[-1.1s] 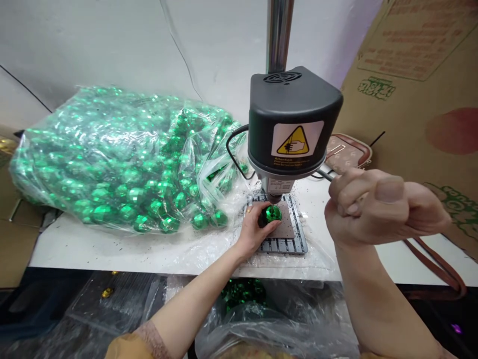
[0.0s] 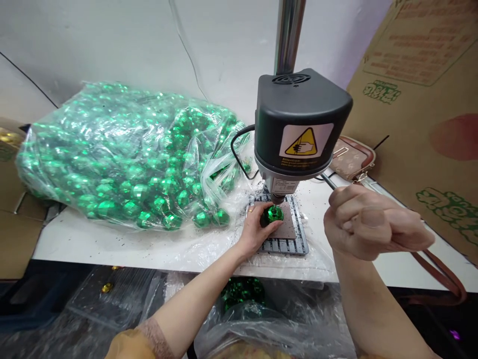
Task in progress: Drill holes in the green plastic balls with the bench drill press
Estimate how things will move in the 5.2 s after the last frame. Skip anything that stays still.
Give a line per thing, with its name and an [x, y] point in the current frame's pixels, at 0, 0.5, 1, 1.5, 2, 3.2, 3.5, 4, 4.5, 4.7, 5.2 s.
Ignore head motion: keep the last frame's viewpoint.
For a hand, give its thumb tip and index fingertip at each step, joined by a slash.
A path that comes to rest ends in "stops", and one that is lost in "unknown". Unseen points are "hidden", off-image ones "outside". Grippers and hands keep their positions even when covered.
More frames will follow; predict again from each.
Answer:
drill press feed lever: [329, 182] [332, 172] [335, 162] [335, 162] [333, 163] [336, 164] [336, 164] [333, 170] [332, 176] [330, 177] [329, 180]
shiny green plastic ball: [274, 214] [274, 214] [261, 305] hidden hidden hidden hidden hidden hidden hidden hidden
shiny green plastic ball: hidden hidden hidden hidden [227, 179] [267, 213] [273, 214] stops
left hand: [281, 221]/[273, 206] [282, 220]/[272, 204] [273, 336]/[269, 304] [222, 182]/[227, 179] [228, 187]/[234, 175] [272, 221]/[268, 205] [278, 222]/[270, 205] stops
right hand: [354, 205]/[351, 226] [376, 133]/[365, 190] [376, 86]/[372, 151] [379, 81]/[373, 153] [391, 69]/[372, 152] [390, 88]/[372, 155] [387, 87]/[372, 155] [386, 137]/[363, 191] [372, 177]/[364, 209] [365, 183]/[364, 215] [357, 198]/[356, 223]

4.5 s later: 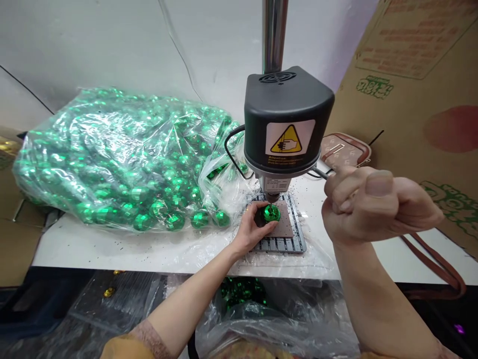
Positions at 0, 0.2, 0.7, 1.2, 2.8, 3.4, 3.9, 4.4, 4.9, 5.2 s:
drill press feed lever: [321, 174] [320, 174] [320, 178] [320, 176] [323, 162] [323, 160] [325, 160] [326, 161] [325, 161] [323, 164]
shiny green plastic ball: hidden hidden hidden hidden hidden [249, 207] [261, 212] [265, 213] [271, 214] [271, 214]
left hand: [278, 220]/[268, 206] [278, 220]/[268, 206] [278, 221]/[269, 207] [278, 222]/[268, 207] [221, 194]/[225, 187] [248, 199]/[250, 195] [267, 222]/[260, 202] [269, 223]/[265, 205] [277, 224]/[266, 205] [277, 223]/[268, 206]
right hand: [358, 173]/[354, 205] [352, 179]/[354, 211] [346, 195]/[347, 219] [341, 184]/[356, 218] [357, 89]/[354, 149] [356, 80]/[353, 148] [361, 82]/[356, 148] [363, 85]/[358, 151] [363, 77]/[358, 156] [364, 116]/[350, 177]

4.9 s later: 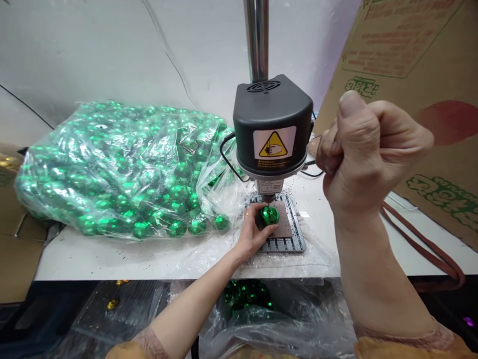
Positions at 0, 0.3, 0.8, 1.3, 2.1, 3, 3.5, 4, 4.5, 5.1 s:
drill press feed lever: [311, 163] [310, 165] [311, 171] [310, 173] [312, 177] [310, 166] stops
shiny green plastic ball: [270, 215] [270, 215] [270, 215] [271, 215] [271, 215] [263, 305] hidden hidden hidden hidden
shiny green plastic ball: hidden hidden hidden hidden hidden hidden hidden [236, 193] [259, 208] [268, 214]
left hand: [276, 225]/[265, 207] [277, 223]/[267, 207] [277, 223]/[266, 208] [277, 224]/[267, 207] [278, 224]/[267, 208] [277, 336]/[272, 299] [221, 184]/[224, 180] [236, 191]/[236, 183] [261, 207]/[258, 198] [275, 222]/[265, 206]
right hand: [335, 87]/[341, 156] [341, 120]/[337, 176] [345, 169]/[338, 200] [342, 178]/[346, 207] [326, 199]/[338, 223] [339, 112]/[331, 168] [340, 118]/[335, 172] [340, 119]/[331, 173] [345, 117]/[336, 174] [348, 117]/[335, 173]

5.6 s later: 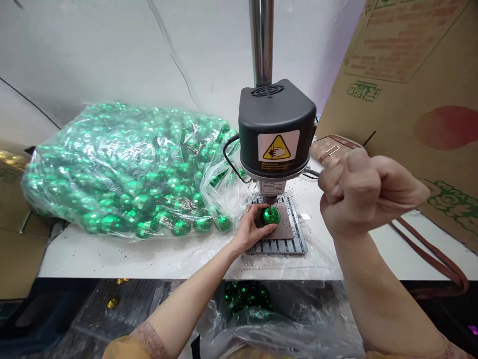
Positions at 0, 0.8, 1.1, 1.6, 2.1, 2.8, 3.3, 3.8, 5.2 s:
shiny green plastic ball: [271, 216] [272, 217] [272, 217] [272, 216] [271, 310] hidden hidden hidden hidden
shiny green plastic ball: hidden hidden hidden hidden hidden hidden [242, 202] [264, 207] [272, 217]
left hand: [278, 226]/[268, 208] [278, 226]/[268, 209] [278, 225]/[268, 209] [278, 226]/[268, 209] [279, 351]/[273, 312] [235, 168]/[233, 163] [243, 195]/[233, 196] [269, 214]/[259, 201] [278, 224]/[267, 210]
right hand: [347, 155]/[347, 198] [333, 188]/[343, 216] [327, 192]/[344, 220] [334, 184]/[348, 217] [337, 107]/[341, 162] [343, 113]/[338, 168] [344, 115]/[336, 171] [347, 116]/[335, 168] [346, 166]/[340, 204]

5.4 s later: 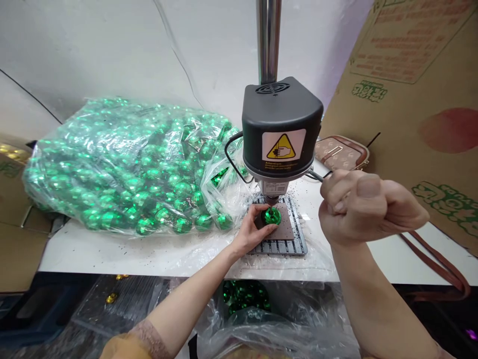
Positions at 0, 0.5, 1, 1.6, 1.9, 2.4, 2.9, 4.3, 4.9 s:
drill press feed lever: [317, 176] [316, 178] [317, 180] [317, 169] [317, 169] [316, 167] [316, 166] [319, 166] [317, 174]
shiny green plastic ball: [273, 216] [272, 216] [273, 216] [270, 218] [273, 294] hidden hidden hidden hidden
left hand: [279, 224]/[268, 210] [279, 224]/[268, 210] [279, 224]/[268, 210] [278, 224]/[264, 214] [285, 319]/[275, 288] [222, 186]/[230, 180] [225, 186]/[234, 176] [277, 223]/[267, 208] [278, 225]/[268, 209]
right hand: [349, 175]/[344, 208] [347, 185]/[349, 215] [334, 194]/[345, 222] [348, 115]/[345, 171] [351, 109]/[350, 169] [350, 117]/[344, 173] [347, 119]/[338, 174] [357, 121]/[341, 177] [347, 169]/[346, 207]

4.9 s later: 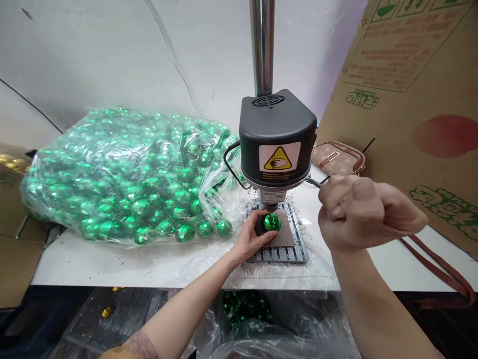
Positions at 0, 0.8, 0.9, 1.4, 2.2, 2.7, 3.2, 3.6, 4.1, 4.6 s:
shiny green plastic ball: hidden hidden hidden hidden hidden [226, 210] [229, 202] [230, 194] [242, 212] [263, 219]
left hand: [278, 232]/[268, 216] [278, 232]/[268, 216] [278, 232]/[268, 215] [278, 232]/[268, 215] [242, 251]/[248, 229] [224, 230]/[233, 231] [222, 220]/[232, 206] [228, 203]/[236, 189] [239, 208]/[242, 201] [267, 226]/[258, 211]
right hand: [343, 179]/[345, 216] [330, 201]/[354, 236] [328, 202]/[352, 237] [337, 185]/[352, 224] [350, 126]/[344, 182] [349, 127]/[344, 184] [352, 139]/[343, 191] [352, 142]/[341, 190] [352, 142]/[340, 189] [350, 140]/[337, 188]

